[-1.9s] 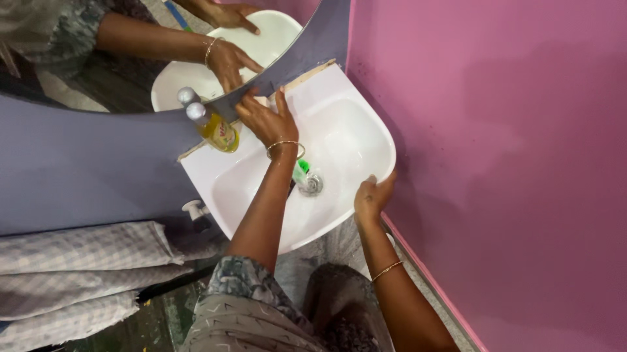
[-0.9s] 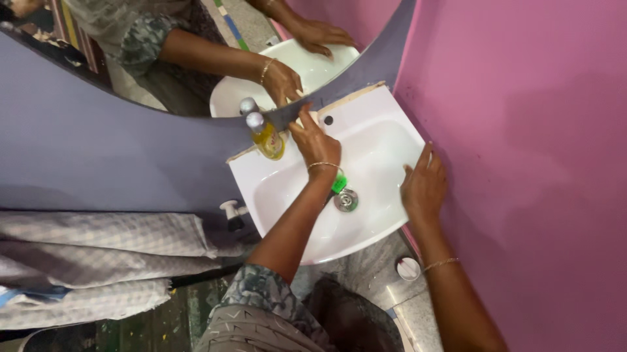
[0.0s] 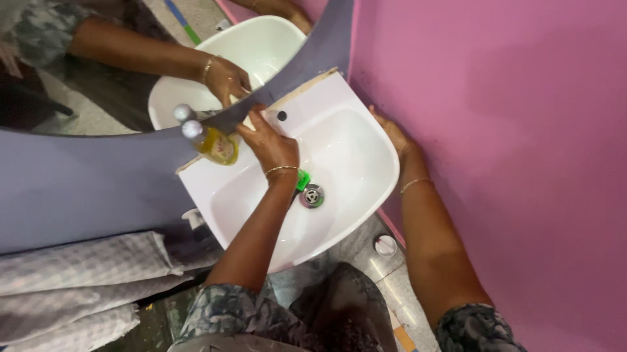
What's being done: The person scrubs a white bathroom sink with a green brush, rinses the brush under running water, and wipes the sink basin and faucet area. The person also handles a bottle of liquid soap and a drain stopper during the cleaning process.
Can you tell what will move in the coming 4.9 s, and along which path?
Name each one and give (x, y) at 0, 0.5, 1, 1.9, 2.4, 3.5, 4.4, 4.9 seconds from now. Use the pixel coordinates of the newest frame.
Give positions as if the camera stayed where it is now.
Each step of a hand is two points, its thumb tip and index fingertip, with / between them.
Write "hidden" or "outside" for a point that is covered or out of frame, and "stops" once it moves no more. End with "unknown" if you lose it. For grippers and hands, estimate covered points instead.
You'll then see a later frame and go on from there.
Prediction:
cream plastic faucet knob: (252, 121) (251, 122) (254, 126) (260, 123) (261, 119) (268, 119) (265, 110) (266, 113)
left hand: (273, 131)/(257, 106) (273, 133)/(258, 106) (273, 133)/(259, 109) (280, 126)/(266, 106) (279, 127)/(266, 104) (280, 126)/(264, 105) (274, 104)/(265, 118) (282, 108)/(258, 116)
right hand: (372, 108)/(371, 114) (386, 149)/(383, 151) (356, 85)/(358, 90) (387, 157)/(372, 158) (371, 194)/(359, 183) (353, 178)/(322, 172) (297, 166)/(293, 171) (300, 165)/(295, 162)

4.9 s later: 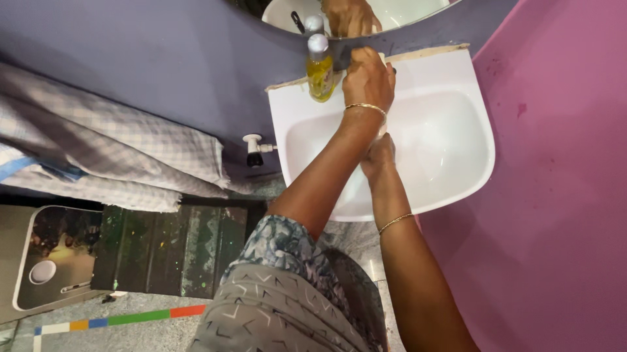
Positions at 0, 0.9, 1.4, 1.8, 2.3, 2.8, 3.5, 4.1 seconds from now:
cream plastic faucet knob: (372, 59) (370, 59) (375, 59) (380, 63) (379, 66) (380, 70) hidden hidden
left hand: (391, 61)/(364, 59) (378, 75)/(376, 58) (386, 77)/(386, 50) (395, 76)/(390, 51) (393, 78)/(389, 53) (392, 79)/(389, 57) (391, 81)/(389, 75) (395, 82)/(393, 80)
right hand: (374, 128)/(370, 123) (375, 127)/(367, 123) (390, 132)/(376, 123) (446, 108)/(441, 93) (466, 68)/(493, 68) (474, 89)/(479, 95) (477, 167)/(455, 152) (430, 202)/(421, 191)

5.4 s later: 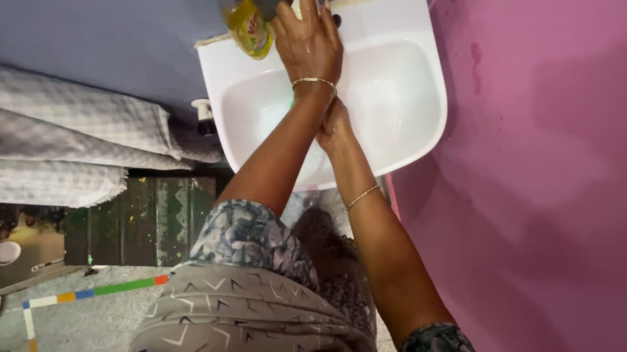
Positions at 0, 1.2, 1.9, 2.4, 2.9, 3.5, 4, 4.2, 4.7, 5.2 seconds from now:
cream plastic faucet knob: (299, 8) (305, 10) (313, 20) (312, 20) (315, 22) (309, 19) (308, 5) outside (308, 1) (310, 7)
left hand: (323, 7)/outside (319, 18)/(321, 6) (317, 33)/(322, 26) (320, 18)/(316, 19) (319, 25)/(308, 25) (317, 22)/(309, 20) (321, 17)/outside (321, 12)/outside (323, 10)/outside (310, 31)/outside
right hand: (327, 95)/(314, 91) (405, 9)/(432, 22) (443, 52)/(427, 54) (431, 123)/(412, 110) (395, 160)/(383, 148) (407, 174)/(407, 169) (316, 84)/(310, 87) (315, 88)/(315, 88) (328, 89)/(317, 85) (321, 95)/(315, 93)

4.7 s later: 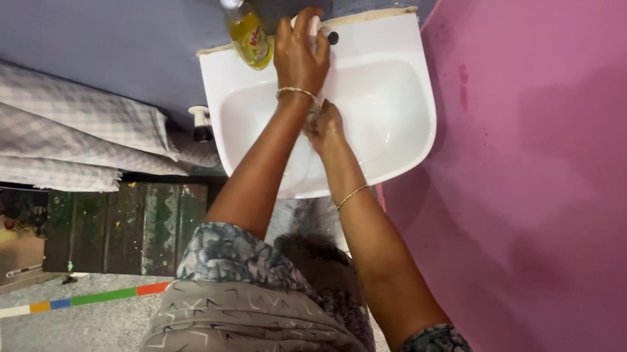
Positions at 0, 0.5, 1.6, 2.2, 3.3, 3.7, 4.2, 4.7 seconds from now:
cream plastic faucet knob: (305, 24) (305, 30) (326, 31) stops
left hand: (318, 33)/(315, 10) (305, 51)/(314, 21) (291, 111)/(299, 98) (258, 104)/(217, 93) (250, 143)/(262, 135) (289, 185)/(298, 173) (297, 176)/(310, 164) (323, 178)/(335, 162)
right hand: (322, 104)/(311, 99) (315, 108)/(310, 107) (339, 103)/(340, 54) (318, 101)/(343, 53) (316, 99)/(341, 53) stops

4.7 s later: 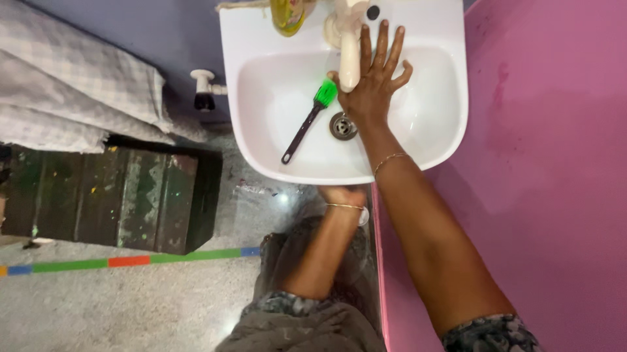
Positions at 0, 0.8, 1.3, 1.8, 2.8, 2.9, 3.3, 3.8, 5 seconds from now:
left hand: (321, 160)/(335, 145) (328, 161)/(344, 146) (238, 112)/(255, 104) (242, 63)/(256, 65) (353, 174)/(361, 168) (369, 184)/(387, 181) (319, 106)/(360, 113) (341, 82)/(357, 86) (304, 97)/(317, 76)
right hand: (328, 69)/(367, 25) (330, 70)/(368, 27) (332, 72)/(371, 30) (333, 77)/(371, 25) (331, 74)/(371, 27) (330, 76)/(370, 27) (359, 20)/outside (344, 11)/outside (373, 43)/(394, 15)

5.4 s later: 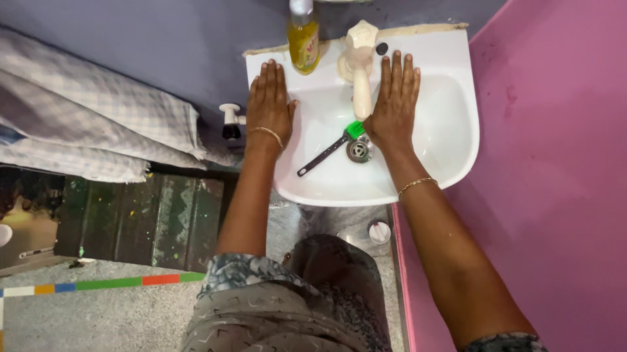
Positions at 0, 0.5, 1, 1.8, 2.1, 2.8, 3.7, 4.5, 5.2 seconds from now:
green brush with black handle: (331, 149) (331, 149) (331, 149) (331, 149) (331, 149) (331, 149) (331, 149) (331, 149) (340, 131)
cream plastic faucet knob: (362, 35) (362, 35) (362, 35) (362, 35) (362, 35) (362, 35) (360, 30) (358, 33) (346, 35)
left hand: (295, 98)/(275, 64) (257, 63)/(257, 69) (246, 76)/(269, 74) (308, 191)/(316, 181) (372, 185)/(385, 179) (348, 151)/(361, 156) (379, 30)/(355, 27) (365, 52)/(369, 20) (335, 83)/(324, 53)
right hand: (368, 104)/(389, 58) (354, 96)/(387, 56) (352, 97)/(385, 59) (367, 104)/(385, 62) (372, 105)/(386, 63) (373, 121)/(373, 109) (351, 126)/(349, 122) (368, 118)/(366, 115) (339, 119)/(344, 126)

